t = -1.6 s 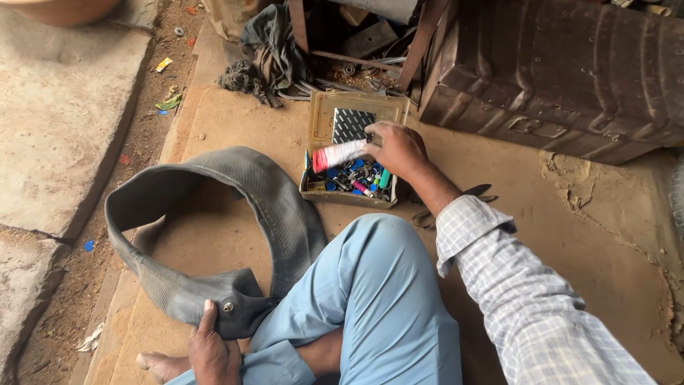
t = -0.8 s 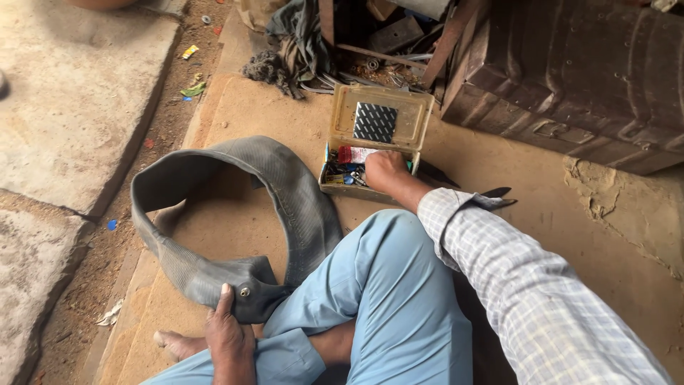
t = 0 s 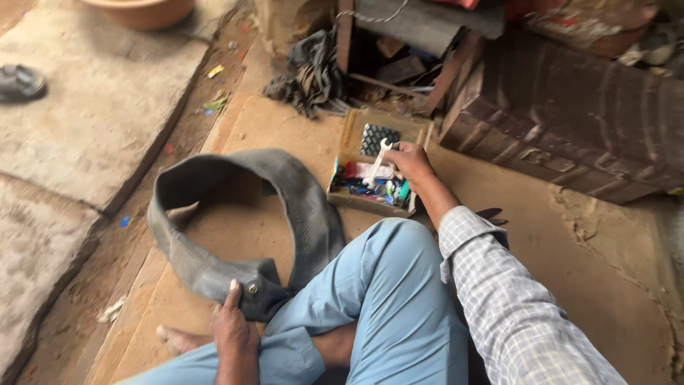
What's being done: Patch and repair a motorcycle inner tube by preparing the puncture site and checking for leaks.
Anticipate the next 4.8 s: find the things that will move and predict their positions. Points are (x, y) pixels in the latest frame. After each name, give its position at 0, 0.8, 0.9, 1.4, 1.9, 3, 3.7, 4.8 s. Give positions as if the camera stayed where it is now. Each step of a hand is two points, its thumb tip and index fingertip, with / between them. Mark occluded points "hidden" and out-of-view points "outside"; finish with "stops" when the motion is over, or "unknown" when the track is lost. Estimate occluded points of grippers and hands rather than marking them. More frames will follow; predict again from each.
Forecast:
grey rubber inner tube: (214, 274) (203, 270) (202, 272) (207, 272) (207, 273) (201, 273) (137, 274) (170, 269)
small steel wrench: (377, 163) (261, 251) (253, 258) (255, 265) (264, 265) (278, 301) (259, 269) (244, 293)
left hand: (233, 282)/(237, 281) (232, 282)/(241, 279) (234, 282)/(242, 279) (240, 281)/(247, 278) (242, 280)/(249, 278) (232, 279)/(239, 279) (144, 275)/(153, 265) (186, 278)/(197, 270)
right hand: (382, 157)/(384, 157) (263, 245)/(260, 241) (263, 250)/(257, 249) (269, 276)/(260, 260) (264, 266)/(267, 256) (292, 313)/(288, 313) (267, 277)/(265, 267) (251, 305)/(257, 301)

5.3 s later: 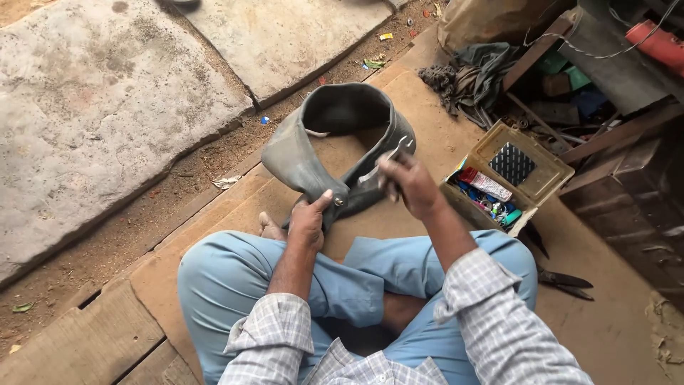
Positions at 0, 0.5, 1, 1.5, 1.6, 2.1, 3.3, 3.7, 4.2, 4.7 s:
grey rubber inner tube: (308, 171) (313, 173) (313, 169) (317, 170) stops
small steel wrench: (386, 161) (345, 180) (334, 180) (387, 177) (372, 171) (329, 199) (389, 181) (383, 187) (369, 202) (353, 219)
left hand: (328, 192)/(328, 188) (339, 207)/(337, 199) (339, 206)/(340, 199) (338, 203)/(339, 195) (343, 206)/(343, 195) (344, 215)/(343, 211) (343, 209)/(342, 202) (334, 197)/(339, 198) stops
right hand: (385, 164)/(382, 167) (337, 181)/(348, 178) (333, 183)/(341, 184) (387, 170)/(384, 178) (371, 168)/(369, 172) (337, 208)/(340, 200) (394, 186)/(389, 179) (387, 203)/(382, 192) (359, 204)/(370, 200) (352, 215)/(348, 225)

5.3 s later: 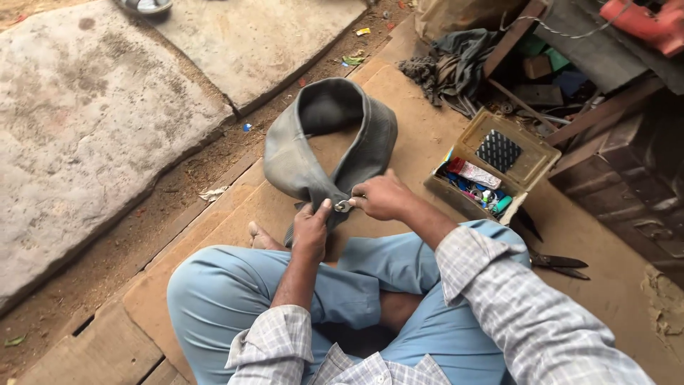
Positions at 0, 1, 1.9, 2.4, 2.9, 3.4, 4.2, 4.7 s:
small steel wrench: (356, 202) (356, 206) (345, 225) (356, 235) (355, 203) (357, 206) (360, 203) (380, 190)
left hand: (327, 201)/(333, 198) (328, 201)/(334, 200) (329, 200)/(333, 204) (325, 200)/(331, 199) (330, 201)/(335, 204) (333, 201)/(336, 205) (347, 212)/(346, 215) (337, 202)/(341, 205)
right hand: (350, 203)/(355, 200) (351, 206)/(360, 210) (342, 218)/(337, 229) (348, 220)/(348, 231) (346, 205)/(355, 202) (349, 206)/(359, 208) (360, 208)/(362, 202) (380, 198)/(382, 197)

